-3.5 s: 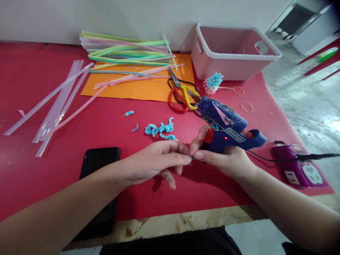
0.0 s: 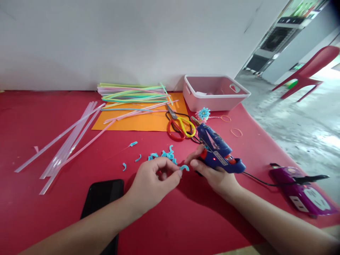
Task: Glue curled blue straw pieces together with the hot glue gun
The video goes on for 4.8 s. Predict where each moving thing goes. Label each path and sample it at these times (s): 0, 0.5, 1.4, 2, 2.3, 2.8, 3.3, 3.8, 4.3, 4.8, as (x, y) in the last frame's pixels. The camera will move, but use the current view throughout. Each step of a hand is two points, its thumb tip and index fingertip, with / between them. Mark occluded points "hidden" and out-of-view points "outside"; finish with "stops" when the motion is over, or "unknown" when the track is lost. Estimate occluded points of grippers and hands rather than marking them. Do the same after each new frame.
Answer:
blue hot glue gun: (216, 149) (212, 151) (215, 160) (219, 167) (218, 163) (221, 179) (220, 182) stops
curled blue straw piece: (184, 167) (183, 165) (186, 173) (185, 173) (184, 167) (173, 161) stops
left hand: (182, 172)/(177, 177) (181, 169)/(178, 172) (188, 169)/(187, 183) (189, 174)/(184, 183) (189, 173)/(178, 179) (167, 162)/(171, 169) (172, 160)/(174, 168) (176, 160)/(174, 169) (175, 163)/(176, 171) (175, 163)/(174, 173)
right hand: (191, 159)/(195, 158) (186, 167)/(191, 166) (190, 170)/(191, 172) (190, 173)/(193, 171) (191, 170)/(194, 170) (201, 176)/(200, 174) (199, 181)/(202, 179) stops

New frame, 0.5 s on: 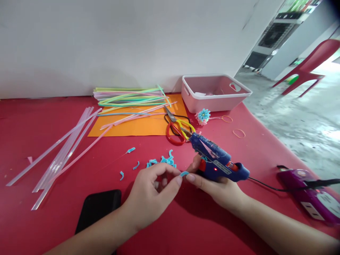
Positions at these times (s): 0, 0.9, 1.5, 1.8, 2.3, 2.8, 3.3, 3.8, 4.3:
blue hot glue gun: (215, 157) (218, 168) (223, 176) (221, 171) (226, 189) (224, 192) (221, 193) stops
curled blue straw piece: (184, 174) (187, 183) (186, 183) (185, 176) (172, 170) stops
left hand: (181, 179)/(179, 181) (189, 180)/(188, 194) (190, 186)/(185, 195) (190, 184)/(179, 189) (166, 172)/(171, 179) (171, 169)/(174, 178) (175, 170)/(174, 179) (175, 173)/(176, 182) (174, 174)/(173, 185)
right hand: (187, 176)/(192, 173) (191, 180)/(193, 181) (192, 182)/(194, 180) (193, 179)/(196, 178) (203, 184)/(203, 184) (201, 190)/(204, 189) stops

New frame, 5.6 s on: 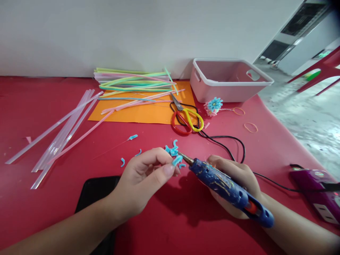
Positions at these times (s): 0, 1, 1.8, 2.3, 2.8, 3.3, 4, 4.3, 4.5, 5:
blue hot glue gun: (226, 189) (235, 194) (232, 195) (222, 193) (216, 190) (215, 190) (215, 191) (215, 190) (214, 192) (215, 193)
curled blue straw piece: (177, 161) (184, 168) (182, 168) (177, 164) (174, 162) stops
left hand: (174, 164)/(174, 178) (177, 170)/(184, 174) (176, 172)/(179, 184) (171, 167)/(167, 182) (170, 165)/(163, 178) (167, 165)/(163, 177) (166, 166)/(163, 177) (167, 166)/(164, 176) stops
right hand: (209, 187)/(213, 185) (211, 184)/(216, 185) (213, 186)/(215, 188) (209, 189)/(208, 183) (208, 191)/(205, 181) (208, 194)/(205, 181) (215, 199)/(203, 181) (215, 198)/(204, 180) (210, 191)/(204, 182) (209, 192)/(202, 182)

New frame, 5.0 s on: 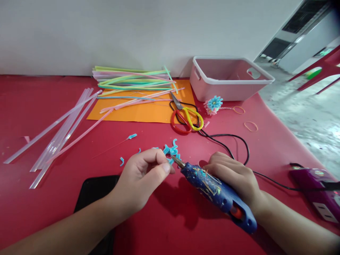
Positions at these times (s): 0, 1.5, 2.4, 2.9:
blue hot glue gun: (214, 193) (230, 189) (235, 198) hidden
curled blue straw piece: (171, 161) (180, 163) (181, 169) (179, 157)
left hand: (168, 165)/(161, 175) (174, 164)/(179, 170) (180, 167)/(177, 174) (179, 161)/(174, 163)
right hand: (208, 192)/(202, 182) (210, 182)/(218, 185) (212, 189)/(216, 191) unknown

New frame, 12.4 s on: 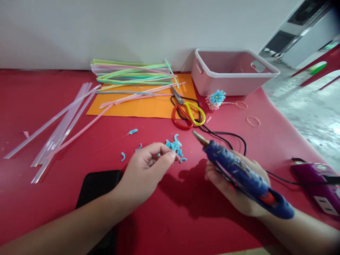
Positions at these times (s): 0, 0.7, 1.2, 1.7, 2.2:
blue hot glue gun: (242, 176) (217, 179) (217, 179) stops
right hand: (207, 170)/(210, 170) (202, 188)/(206, 179) (202, 184)/(206, 179) (202, 179)/(206, 178) (203, 180)/(206, 179)

